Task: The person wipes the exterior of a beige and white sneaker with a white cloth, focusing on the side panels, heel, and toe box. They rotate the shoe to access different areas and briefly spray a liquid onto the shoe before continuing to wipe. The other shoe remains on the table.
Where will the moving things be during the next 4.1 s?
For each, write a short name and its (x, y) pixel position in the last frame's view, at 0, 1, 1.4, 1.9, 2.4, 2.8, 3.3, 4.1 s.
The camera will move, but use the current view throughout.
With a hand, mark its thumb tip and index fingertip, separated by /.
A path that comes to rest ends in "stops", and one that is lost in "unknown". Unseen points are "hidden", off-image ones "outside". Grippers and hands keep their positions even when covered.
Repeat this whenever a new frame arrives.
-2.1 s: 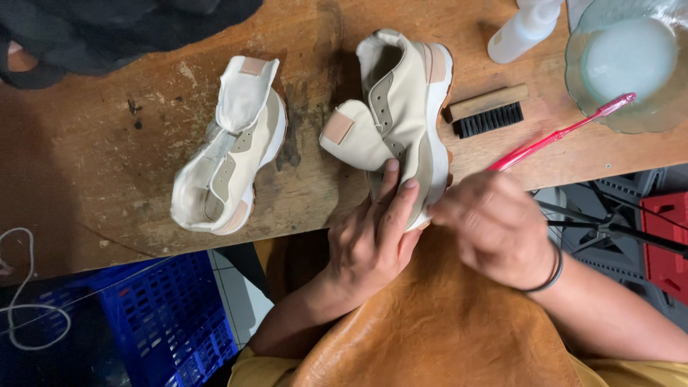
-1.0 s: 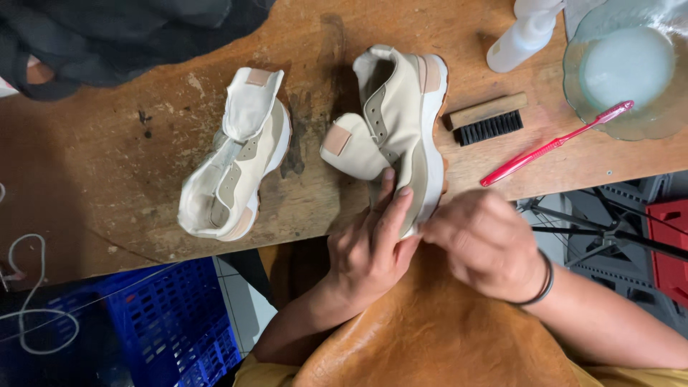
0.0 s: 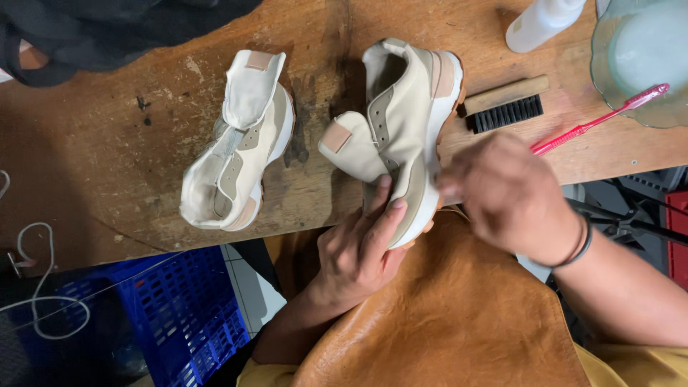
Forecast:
beige and white sneaker: (411, 137) (413, 137) (414, 137) (412, 138) (413, 136) (415, 139) (413, 142) (403, 151)
left hand: (421, 228)/(398, 203) (406, 235)/(399, 200) (412, 229)/(402, 202) (411, 236)/(402, 200) (419, 236)/(403, 198) (427, 226)/(405, 204) (418, 229)/(398, 202) (398, 242)/(375, 219)
right hand: (461, 173)/(444, 192) (450, 209)/(432, 228) (448, 186)/(430, 191) (450, 226)/(427, 208) (449, 252)/(421, 233) (470, 178)/(442, 179) (465, 202)/(439, 216) (429, 176)/(425, 174)

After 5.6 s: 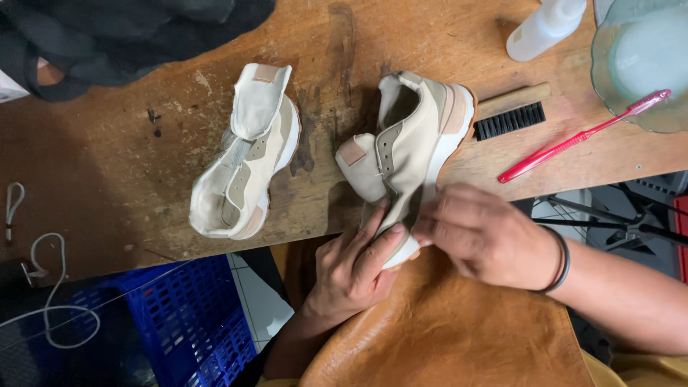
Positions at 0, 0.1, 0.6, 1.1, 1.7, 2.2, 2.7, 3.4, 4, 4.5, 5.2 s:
beige and white sneaker: (416, 159) (414, 159) (416, 159) (411, 162) (403, 166) (398, 163) (392, 164) (394, 163) (400, 167) (399, 168) (363, 159)
small white cloth: hidden hidden hidden (442, 167) hidden hidden hidden hidden hidden hidden (458, 124)
left hand: (399, 245)/(405, 221) (399, 246)/(402, 222) (393, 246)/(403, 224) (383, 252)/(388, 227) (385, 251)/(380, 228) (374, 251)/(375, 225) (384, 249)/(368, 221) (388, 250)/(374, 226) (386, 250)/(382, 231) (385, 253)/(381, 231) (342, 241)/(330, 217)
right hand: (419, 234)/(415, 239) (435, 208)/(425, 211) (432, 226)/(418, 235) (467, 163)/(451, 169) (434, 195)/(422, 201) (440, 172)/(420, 190) (428, 162)/(417, 154) (433, 165)/(413, 176) (449, 147)/(425, 161) (440, 149)/(415, 173) (465, 118)/(464, 124)

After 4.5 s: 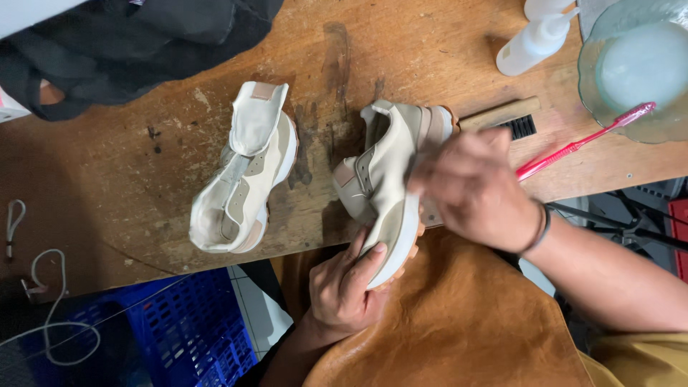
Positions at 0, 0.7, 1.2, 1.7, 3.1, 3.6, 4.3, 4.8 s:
beige and white sneaker: (394, 185) (359, 175) (376, 171) (395, 179) (386, 171) (379, 171) (384, 175) (388, 177)
small white cloth: hidden (451, 141) (456, 145) (452, 158) hidden hidden (611, 54) (587, 12)
left hand: (382, 268)/(378, 246) (340, 255)/(329, 232) (357, 238)/(382, 206) (421, 217)/(415, 135) (396, 198)/(407, 128) (401, 194)/(397, 122) (392, 196)/(394, 123) (394, 196)/(398, 122)
right hand: (433, 166)/(409, 189) (457, 136)/(457, 141) (464, 140)/(462, 144) (464, 156)/(460, 158) (420, 191)/(410, 184) (410, 193)/(397, 182) (625, 42)/(624, 52) (611, 6)/(599, 19)

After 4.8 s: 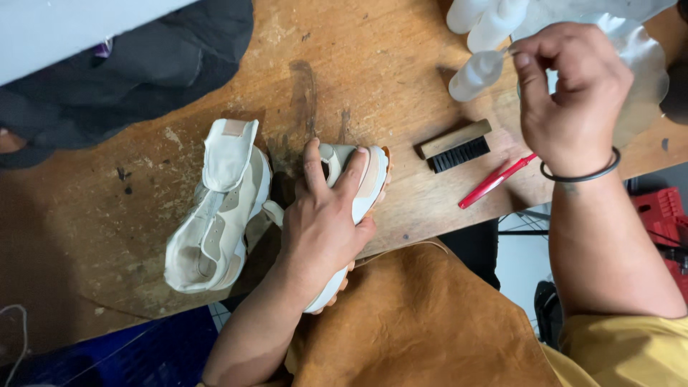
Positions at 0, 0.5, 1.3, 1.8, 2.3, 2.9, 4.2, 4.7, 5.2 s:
small white cloth: (511, 51) hidden hidden hidden hidden (377, 193) (419, 179) (384, 183) hidden
translucent plastic spray bottle: (475, 75) (475, 75) (510, 94) (474, 80) (444, 84) stops
right hand: (529, 46)/(521, 57) (518, 49)/(501, 55) (552, 51)/(557, 42) (530, 48)/(531, 64) (574, 164)/(490, 157) (381, 196)/(379, 193) (426, 177)/(427, 179) (393, 168)/(387, 180) (392, 172)/(386, 183)

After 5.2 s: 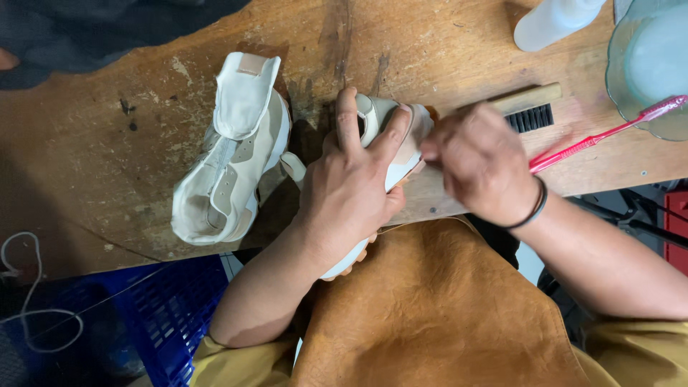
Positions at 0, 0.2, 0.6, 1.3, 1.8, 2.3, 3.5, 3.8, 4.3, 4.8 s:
beige and white sneaker: (388, 164) (389, 164) (389, 165) (388, 166) (389, 165) (388, 166) (383, 199) (382, 199) (383, 199) (380, 194)
left hand: (392, 189)/(402, 111) (392, 189)/(402, 112) (393, 187)/(403, 112) (394, 190)/(401, 113) (393, 188)/(403, 113) (391, 189)/(401, 112) (367, 235)/(400, 164) (368, 232)/(403, 166) (373, 233)/(400, 163) (371, 226)/(391, 155)
right hand: (442, 141)/(430, 153) (431, 138)/(423, 142) (437, 154)/(417, 159) (435, 181)/(416, 167) (427, 174)/(417, 160) (420, 191)/(405, 174) (449, 205)/(436, 206) (441, 202)/(419, 206) (440, 202)/(418, 202) (431, 209)/(412, 209)

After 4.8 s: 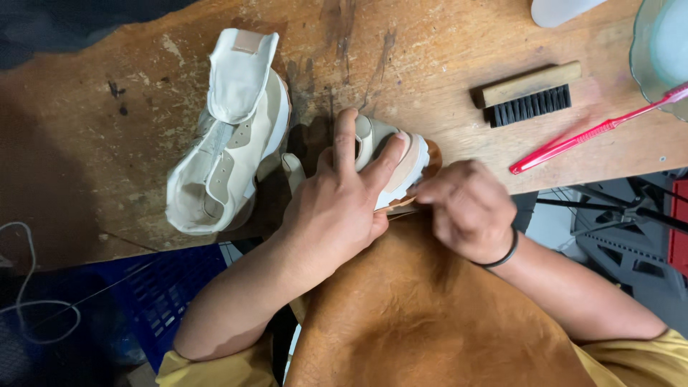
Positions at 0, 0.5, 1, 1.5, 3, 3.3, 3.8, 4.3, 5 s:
beige and white sneaker: (385, 180) (382, 180) (380, 181) (382, 180) (386, 181) (386, 179) (383, 180) (404, 201) (411, 209)
small white cloth: hidden hidden hidden hidden hidden hidden (439, 131) (508, 196) (502, 237)
left hand: (375, 214)/(397, 138) (378, 208)/(396, 137) (379, 210)/(394, 138) (375, 211)/(394, 140) (374, 215)/(401, 139) (374, 217)/(401, 140) (374, 218)/(400, 147) (417, 221)/(433, 257) (465, 244)/(452, 227)
right hand: (440, 196)/(419, 195) (406, 218)/(394, 202) (404, 222)/(391, 209) (440, 183)/(416, 180) (449, 153)/(431, 161) (442, 146)/(431, 154) (451, 123)/(448, 133) (536, 201)/(516, 195) (535, 258)/(510, 242)

